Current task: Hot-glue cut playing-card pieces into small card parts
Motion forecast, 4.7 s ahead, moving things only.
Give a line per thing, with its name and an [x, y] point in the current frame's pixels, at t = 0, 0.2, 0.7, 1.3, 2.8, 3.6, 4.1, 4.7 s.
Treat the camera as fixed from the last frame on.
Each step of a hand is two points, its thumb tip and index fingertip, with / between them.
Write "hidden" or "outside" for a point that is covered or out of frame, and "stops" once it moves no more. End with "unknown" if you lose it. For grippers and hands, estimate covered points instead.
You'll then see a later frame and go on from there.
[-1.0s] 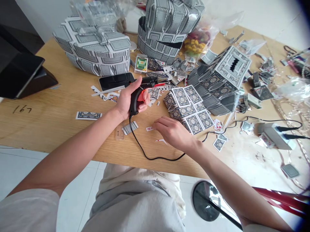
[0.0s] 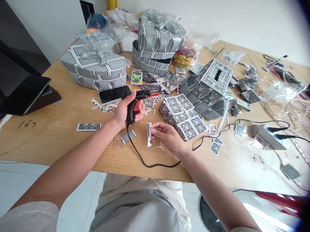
black hot glue gun: [134, 102] [134, 101] [136, 100] [134, 99] [131, 98] [128, 97] [132, 98] [137, 99]
playing-card strip with red marking: [149, 134] [151, 131] [159, 135] [149, 127] [154, 130] stops
playing-card strip with black pips: hidden hidden hidden hidden hidden [156, 108] [163, 121] [164, 117]
left hand: [137, 85]/[138, 109] [137, 85]/[138, 108] [137, 84]/[138, 107] [133, 83]/[136, 105] [131, 83]/[134, 104] [128, 81]/[132, 103] [138, 95]/[136, 107] [143, 98]/[139, 109]
right hand: [151, 131]/[151, 129] [154, 128]/[154, 127] [159, 129]/[159, 131] [151, 129]/[151, 125] [149, 112]/[147, 113] [155, 104]/[159, 105] [163, 116]/[162, 113] [163, 118]/[165, 113]

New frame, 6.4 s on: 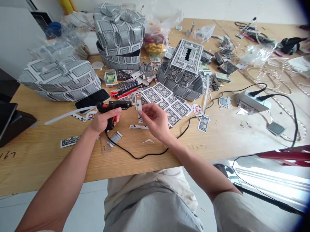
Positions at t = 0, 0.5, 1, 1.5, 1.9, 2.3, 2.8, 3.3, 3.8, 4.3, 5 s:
black hot glue gun: [112, 108] [111, 107] [114, 108] [106, 102] [106, 115] [116, 146] [134, 145] [139, 144] stops
playing-card strip with red marking: [139, 127] [139, 127] [139, 127] [139, 127] [139, 127] [139, 127] [139, 127] [146, 127] [141, 114] [150, 148] [147, 154]
playing-card strip with black pips: [139, 111] [139, 111] [140, 109] [140, 110] [144, 108] [160, 107] [176, 129] [176, 137] [176, 138] [168, 149] [166, 153]
left hand: [122, 108]/[118, 120] [121, 107]/[117, 119] [123, 109]/[118, 121] [115, 101]/[116, 110] [112, 110]/[113, 118] [118, 146]/[120, 147] [130, 144]/[122, 163] [142, 127]/[139, 129] [141, 118]/[138, 121] [149, 152]/[147, 149] [150, 150]/[147, 149]
right hand: [139, 112]/[141, 110] [138, 112]/[140, 110] [138, 111]/[141, 108] [138, 112]/[141, 109] [143, 109]/[145, 107] [160, 108]/[161, 105] [176, 130]/[176, 127] [177, 137]/[175, 134] [176, 138]/[174, 135] [167, 145]/[168, 147] [166, 157]/[161, 140]

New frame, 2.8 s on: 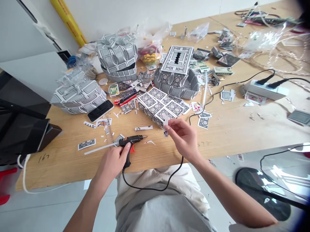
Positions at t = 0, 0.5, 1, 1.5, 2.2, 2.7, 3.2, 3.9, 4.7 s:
playing-card strip with red marking: [144, 128] [145, 128] [139, 118] [146, 146] [143, 151] [148, 152] [152, 153] stops
playing-card strip with black pips: [166, 127] [167, 135] [168, 135] [158, 144] [155, 148] [155, 151] [155, 154] stops
left hand: [130, 144]/[124, 162] [140, 129]/[138, 131] [138, 121]/[137, 124] [142, 148]/[142, 146] [141, 146]/[141, 146] [145, 149]/[147, 151] [149, 150]/[151, 153] [149, 151]/[151, 156] [149, 152]/[151, 157]
right hand: [164, 127]/[167, 125] [167, 134]/[168, 132] [166, 134]/[168, 133] [155, 141]/[161, 143] [154, 151]/[152, 137] [155, 150]/[150, 145] [154, 156]/[150, 148] [155, 159]/[152, 153] [156, 153]/[155, 143]

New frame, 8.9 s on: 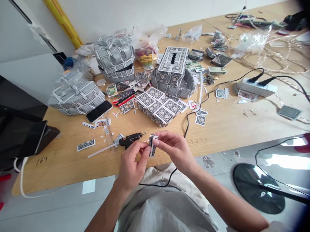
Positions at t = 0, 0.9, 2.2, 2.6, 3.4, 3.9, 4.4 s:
black hot glue gun: [129, 140] [129, 140] [129, 140] [129, 140] [128, 142] [124, 142] [122, 153]
playing-card strip with red marking: [152, 146] [151, 147] [150, 136] [156, 140] [158, 139] [160, 141] [157, 142]
playing-card strip with black pips: [154, 146] [153, 147] [152, 136] [157, 141] stops
playing-card strip with black pips: [89, 125] hidden [102, 134] [126, 140] [129, 124] stops
left hand: [148, 148]/[150, 151] [99, 131]/[102, 130] [101, 134]/[98, 132] [124, 144]/[124, 143] [132, 150]/[123, 159] [130, 147]/[126, 148] [131, 157]/[130, 163]
right hand: [153, 144]/[153, 137] [152, 142]/[152, 138] [149, 138]/[145, 135] [153, 142]/[153, 139] [156, 139]/[155, 140] [157, 136]/[154, 137] [154, 143]/[157, 133]

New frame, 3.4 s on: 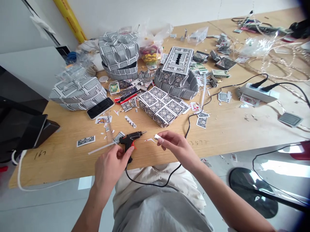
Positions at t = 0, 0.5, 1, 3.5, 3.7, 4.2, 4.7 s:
black hot glue gun: [129, 140] [125, 140] [123, 150] hidden [131, 157] [133, 142] [138, 138]
playing-card strip with red marking: [159, 139] [161, 141] [159, 141] [159, 145] [160, 142] [163, 139] [160, 141]
left hand: [132, 149]/[123, 157] [131, 146]/[126, 146] [132, 155]/[130, 161] unknown
right hand: [158, 139]/[156, 140] [159, 136]/[155, 136] [155, 142]/[159, 133] [158, 143]/[157, 137] [160, 142]/[161, 136] [164, 137]/[164, 133] [161, 140]/[160, 135]

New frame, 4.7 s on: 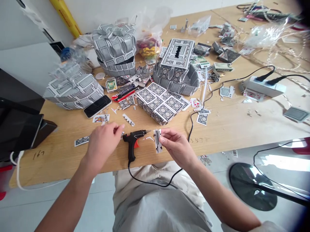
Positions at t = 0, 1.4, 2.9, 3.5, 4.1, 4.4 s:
playing-card strip with red marking: [158, 140] [160, 143] [159, 146] stops
playing-card strip with black pips: [159, 140] [161, 143] [161, 146] stops
playing-card strip with black pips: [128, 120] [154, 142] [157, 146] stops
left hand: [125, 127]/[119, 137] [150, 147]/[151, 146] [155, 147]/[154, 148] stops
right hand: [158, 139]/[158, 134] [160, 147]/[163, 139] [159, 148]/[163, 141] stops

